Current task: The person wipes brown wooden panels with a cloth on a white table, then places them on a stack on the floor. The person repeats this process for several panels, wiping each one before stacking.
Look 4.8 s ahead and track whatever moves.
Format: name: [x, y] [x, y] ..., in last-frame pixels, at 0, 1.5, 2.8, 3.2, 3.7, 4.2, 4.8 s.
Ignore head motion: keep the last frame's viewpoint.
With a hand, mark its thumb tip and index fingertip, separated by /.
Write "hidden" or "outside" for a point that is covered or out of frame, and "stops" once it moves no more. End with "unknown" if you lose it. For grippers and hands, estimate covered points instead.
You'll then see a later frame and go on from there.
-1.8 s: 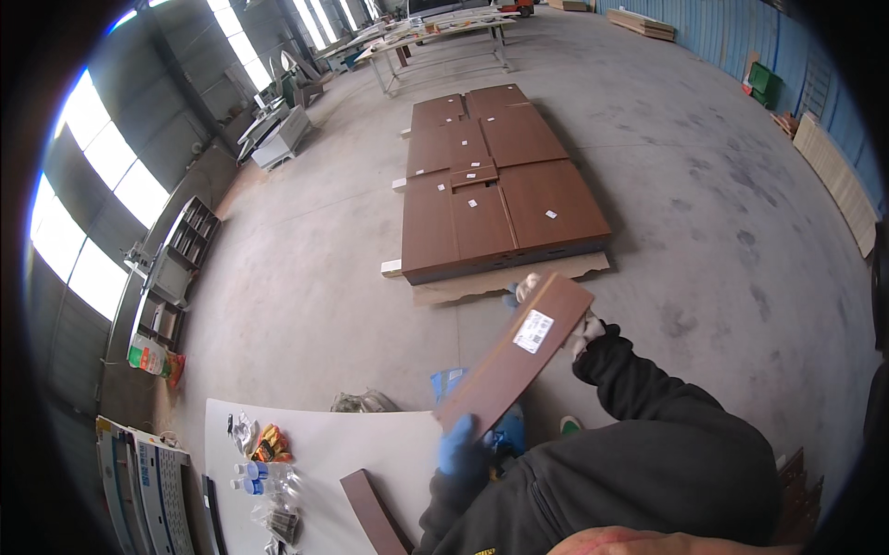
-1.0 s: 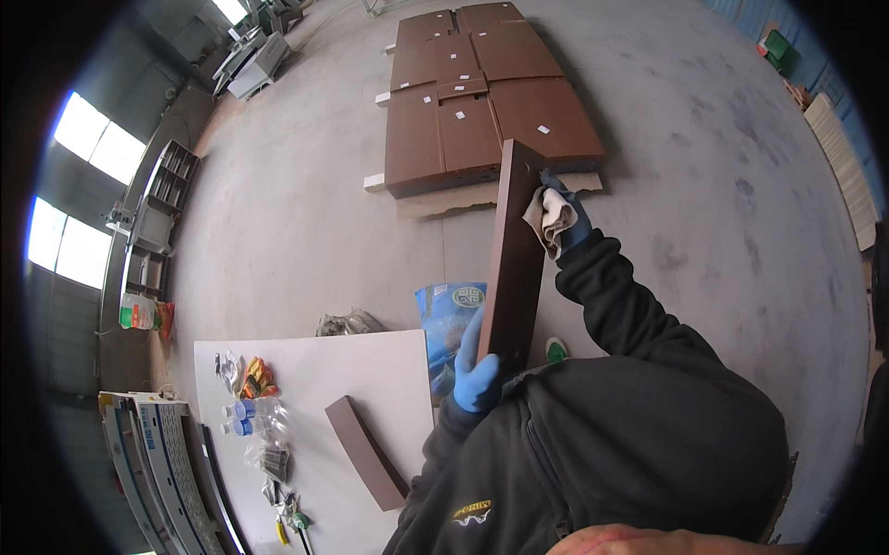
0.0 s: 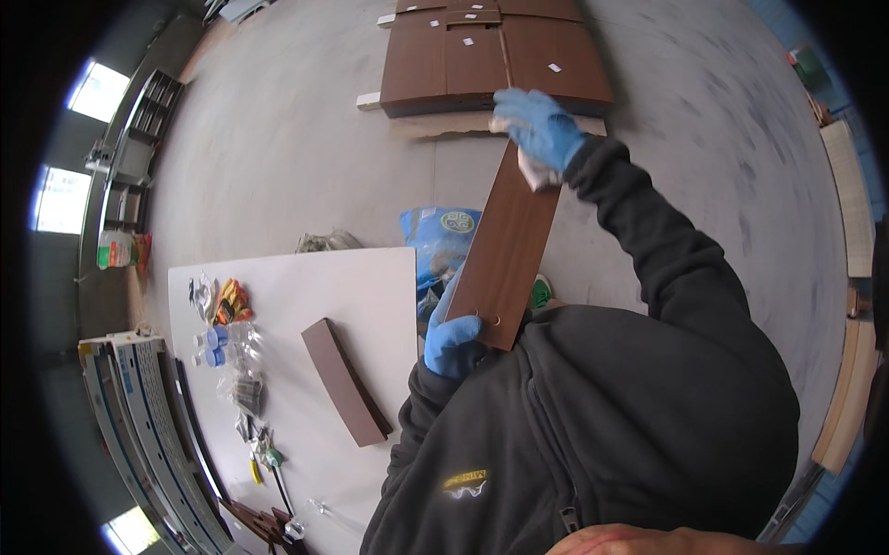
narrow brown wooden panel: [510, 236] [563, 103] [494, 28] [484, 33] [477, 33] stops
off-white wiping cloth: [529, 160] [354, 313] stops
left hand: [472, 325]/[482, 265] [542, 93]/[553, 74] [481, 60]/[467, 52] [487, 67]/[473, 59] stops
right hand: [506, 134]/[493, 127] [606, 115]/[571, 118] [505, 36]/[505, 25] [493, 40]/[491, 29] [488, 38]/[484, 28] stops

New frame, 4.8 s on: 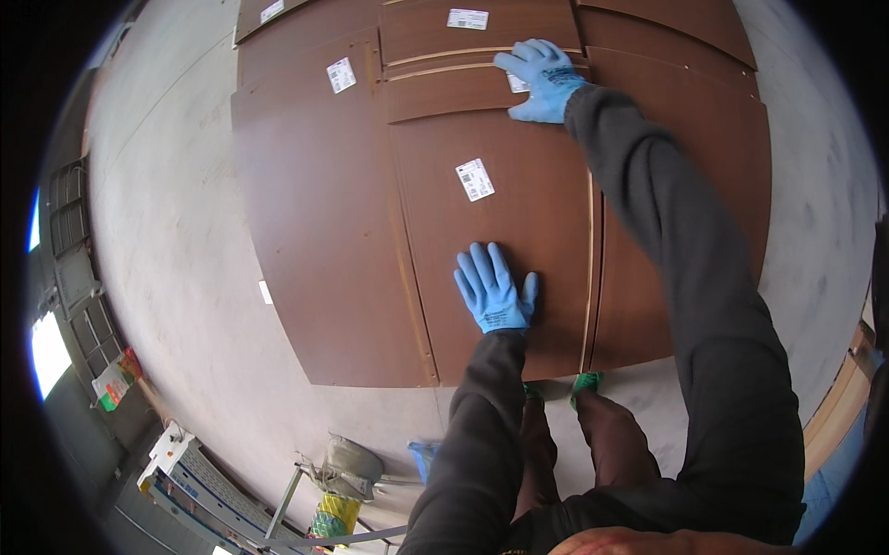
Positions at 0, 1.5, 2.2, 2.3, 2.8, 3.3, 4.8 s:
narrow brown wooden panel: [483, 87] outside outside outside outside outside outside
left hand: [532, 275]/[490, 244] [547, 521]/[562, 493] outside outside outside outside outside
right hand: [519, 109]/[500, 60] [641, 517]/[666, 497] outside outside outside outside outside

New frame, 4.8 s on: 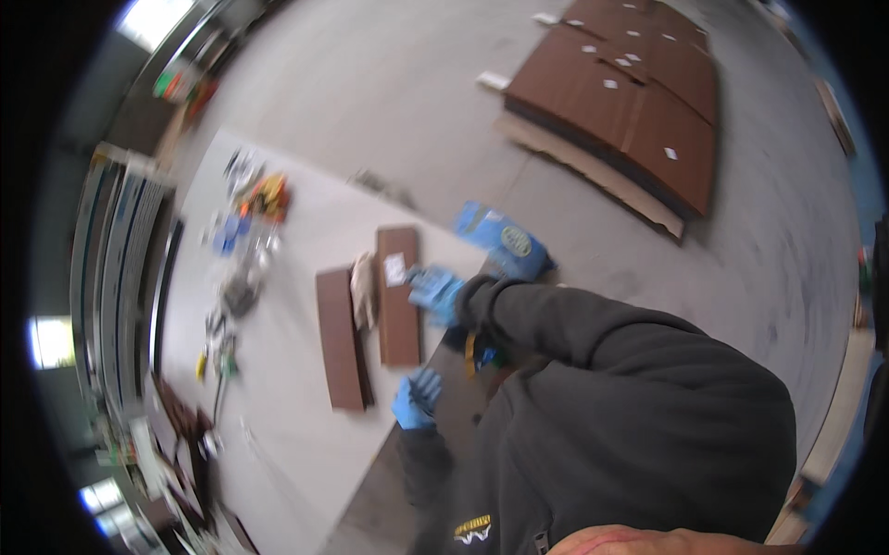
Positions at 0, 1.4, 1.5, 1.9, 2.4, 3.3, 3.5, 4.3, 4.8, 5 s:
narrow brown wooden panel: [339, 339] [324, 359] [330, 360] [337, 342] [332, 341] [387, 321] [440, 273] [609, 126] [532, 35] [491, 23]
off-white wiping cloth: [364, 290] [335, 252] [317, 288] [308, 380] [312, 374] [342, 320] [455, 171] [617, 38] outside [546, 4]
left hand: [402, 375]/[416, 368] [369, 391]/[319, 396] [373, 389]/[322, 391] [372, 386]/[320, 383] [372, 396]/[311, 397] [405, 378]/[339, 371] [447, 336]/[387, 313] [614, 122]/[601, 114] [508, 15]/[525, 17] [460, 1]/[478, 8]
right hand: [432, 320]/[415, 297] [341, 259]/[336, 255] [337, 291]/[320, 281] [345, 392]/[319, 374] [347, 359]/[319, 363] [376, 321]/[354, 321] [475, 199]/[460, 185] [629, 56]/[610, 49] [565, 20]/[551, 1] [560, 24]/[545, 12]

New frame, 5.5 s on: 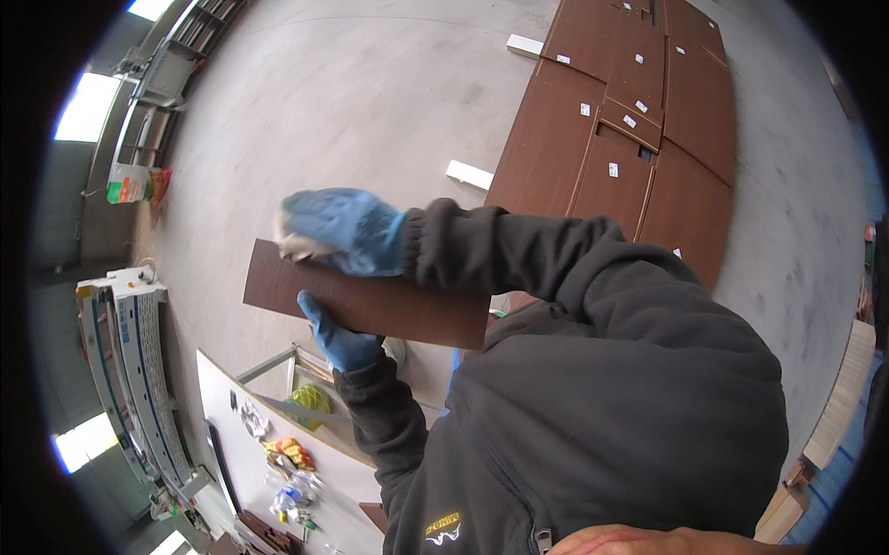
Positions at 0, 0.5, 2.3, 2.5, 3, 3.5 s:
narrow brown wooden panel: [367, 296] [240, 252] [130, 360] [131, 382] [146, 429] [157, 452]
off-white wiping cloth: [296, 239] [247, 271] [126, 365] [127, 394] [147, 438] [158, 470]
left hand: [303, 303]/[324, 260] [215, 267]/[239, 232] [132, 371]/[126, 358] [131, 393]/[128, 385] [146, 438]/[145, 428] [158, 463]/[159, 459]
right hand: [314, 270]/[283, 255] [275, 277]/[251, 279] [126, 356]/[124, 367] [124, 386]/[123, 396] [145, 435]/[146, 442] [157, 464]/[157, 469]

